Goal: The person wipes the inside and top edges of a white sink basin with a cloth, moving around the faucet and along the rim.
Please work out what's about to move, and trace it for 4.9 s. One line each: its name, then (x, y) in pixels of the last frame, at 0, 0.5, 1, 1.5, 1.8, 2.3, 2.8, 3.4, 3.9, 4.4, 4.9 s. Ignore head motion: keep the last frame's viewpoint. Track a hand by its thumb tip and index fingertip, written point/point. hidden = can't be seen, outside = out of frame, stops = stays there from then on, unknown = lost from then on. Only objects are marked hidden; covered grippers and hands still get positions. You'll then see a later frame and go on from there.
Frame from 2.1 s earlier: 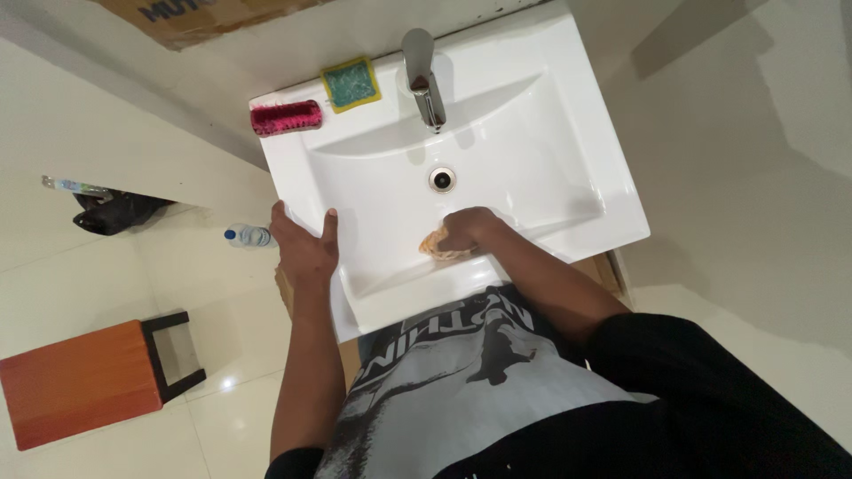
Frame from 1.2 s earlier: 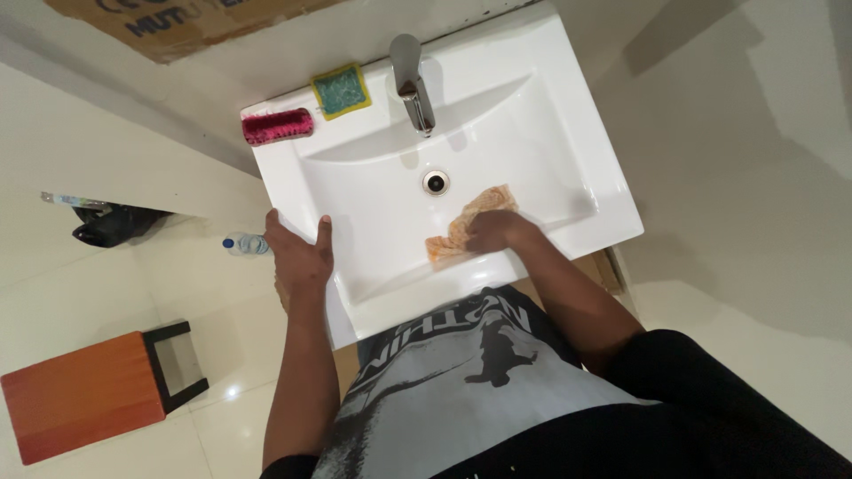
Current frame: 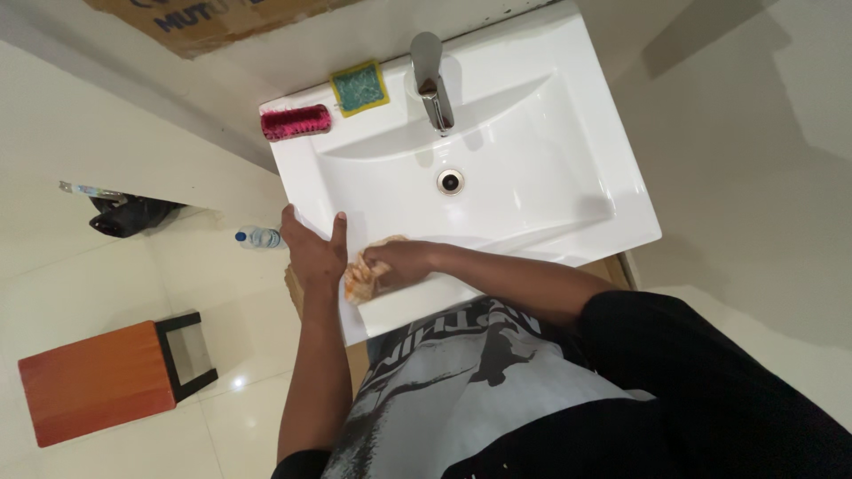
orange and white checked cloth: (369, 271) (374, 241) (404, 261) (518, 222) stops
right hand: (382, 287)/(373, 268) (378, 255)/(367, 232) (403, 284)/(418, 269) (512, 250)/(530, 235) (513, 244)/(528, 227) (517, 242)/(532, 229) (513, 237)/(529, 223) stops

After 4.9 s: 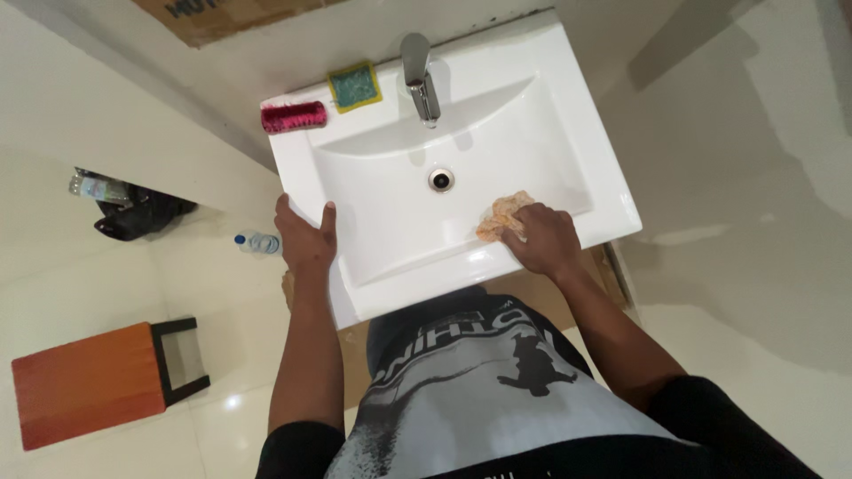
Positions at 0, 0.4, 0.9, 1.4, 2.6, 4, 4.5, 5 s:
orange and white checked cloth: (503, 217) (503, 218) (502, 218) (504, 217) (473, 244) (594, 154) (560, 92) (517, 71)
right hand: (504, 234)/(520, 218) (502, 234)/(519, 221) (503, 234)/(519, 219) (504, 234)/(520, 220) (482, 280)/(482, 230) (572, 182)/(629, 155) (547, 134)/(590, 97) (519, 105)/(539, 69)

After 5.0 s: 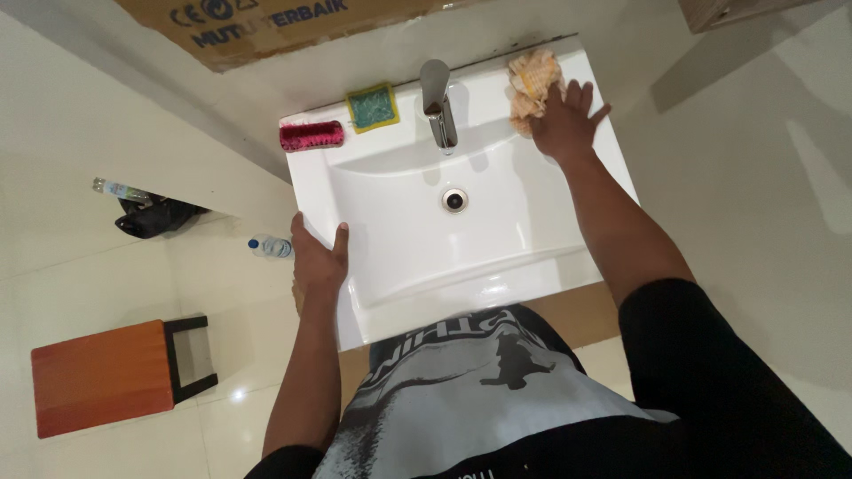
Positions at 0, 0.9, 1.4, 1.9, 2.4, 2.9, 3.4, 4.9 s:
orange and white checked cloth: (532, 88) (520, 72) (486, 73) (533, 63) (538, 61) (482, 72) (553, 61) (506, 111)
right hand: (534, 123)/(556, 86) (519, 103)/(543, 70) (493, 103)/(508, 66) (531, 94)/(557, 59) (537, 87)/(564, 41) (494, 97)/(508, 57) (546, 86)/(577, 40) (499, 144)/(502, 117)

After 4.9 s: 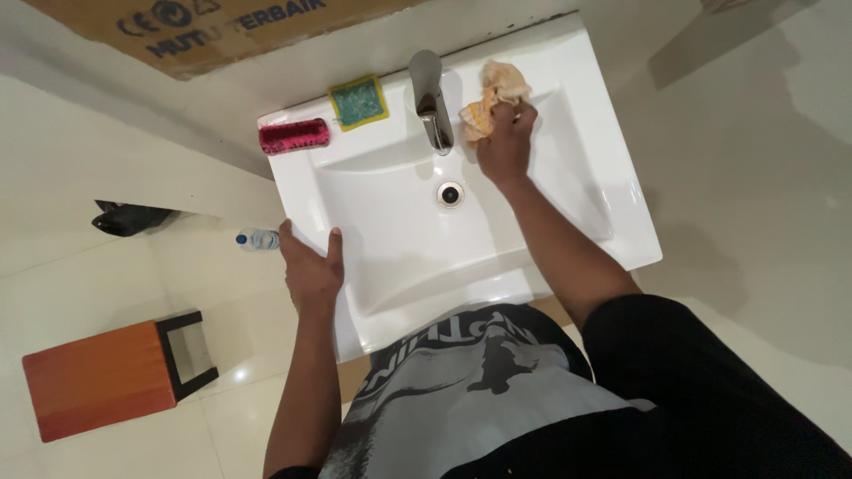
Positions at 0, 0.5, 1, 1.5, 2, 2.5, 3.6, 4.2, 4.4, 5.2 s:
orange and white checked cloth: (494, 101) (393, 170) (376, 220) (450, 240) (495, 190) (412, 201) (445, 247) (444, 250) (434, 261) (483, 251)
left hand: (337, 232)/(284, 222) (340, 235)/(288, 223) (342, 234)/(289, 224) (345, 234)/(290, 223) (344, 235)/(289, 224) (344, 234)/(290, 223) (340, 233)/(288, 221) (340, 229)/(288, 216) (342, 229)/(290, 216) (369, 247)/(347, 230)
right hand: (488, 136)/(490, 107) (378, 184)/(390, 164) (375, 244)/(378, 233) (462, 259)/(470, 258) (496, 192)/(498, 155) (421, 223)/(398, 194) (439, 263)/(433, 242) (425, 266)/(446, 257) (419, 266)/(439, 268) (471, 255)/(479, 249)

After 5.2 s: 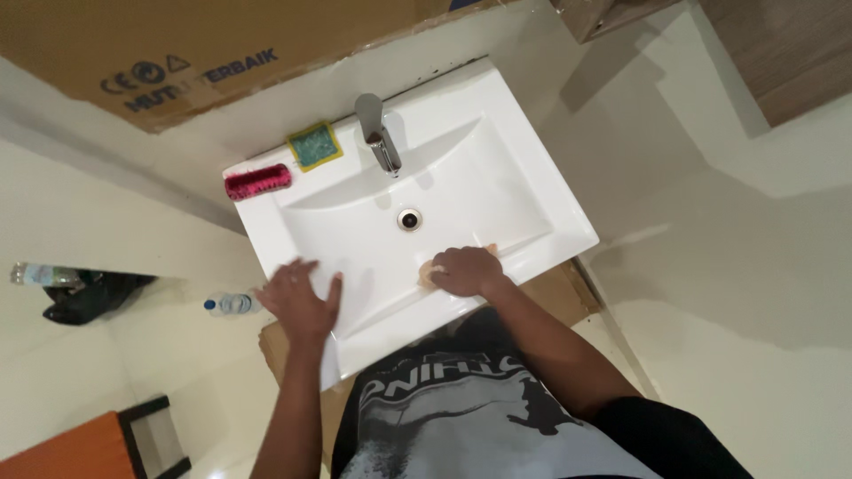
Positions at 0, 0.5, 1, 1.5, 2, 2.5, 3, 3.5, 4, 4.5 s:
orange and white checked cloth: (445, 270) (465, 270) (443, 270) (442, 248) (439, 282) (435, 311) (306, 300) (278, 241) (300, 282) (330, 321)
left hand: (337, 280)/(313, 267) (472, 280)/(463, 259) (416, 280)/(423, 269) (426, 270)/(424, 256) (430, 300)/(426, 286) (429, 330)/(430, 297) (303, 312)/(280, 307) (274, 244)/(257, 245) (299, 295)/(278, 290) (356, 346)/(337, 330)
right hand: (434, 274)/(441, 270) (467, 236)/(460, 240) (460, 246)/(461, 243) (463, 240)/(470, 251) (462, 239)/(467, 248) (479, 222)/(466, 240) (465, 222)/(460, 237) (450, 231)/(455, 242) (449, 235)/(456, 239) (446, 253)/(456, 247)

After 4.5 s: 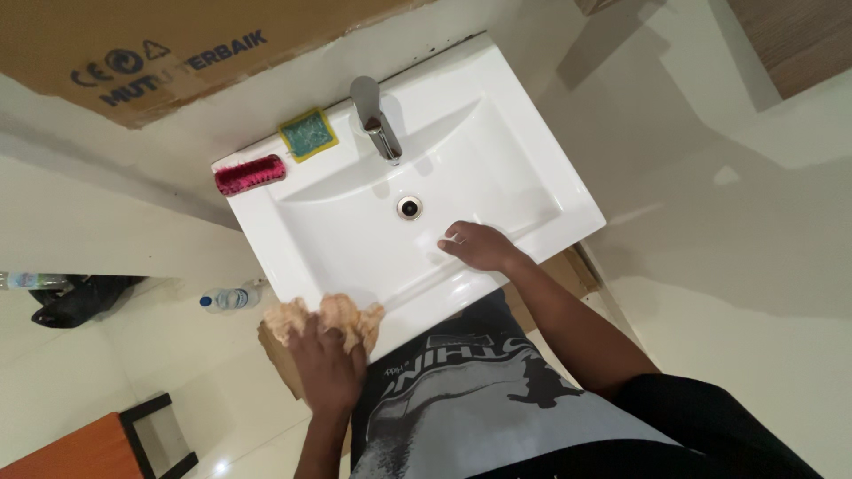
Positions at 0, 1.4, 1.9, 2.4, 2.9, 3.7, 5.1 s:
orange and white checked cloth: (328, 322) (413, 293) (488, 240) (497, 186) (502, 178) (492, 156) (488, 189)
left hand: (355, 345)/(335, 330) (299, 261)/(234, 260) (306, 252)/(245, 243) (306, 250)/(247, 242) (307, 245)/(248, 236) (306, 250)/(250, 242) (303, 252)/(245, 244)
right hand: (441, 244)/(451, 238) (422, 292)/(411, 283) (486, 256)/(495, 234) (513, 160)/(540, 132) (518, 171)/(530, 150) (496, 149)/(507, 109) (507, 195)/(514, 149)

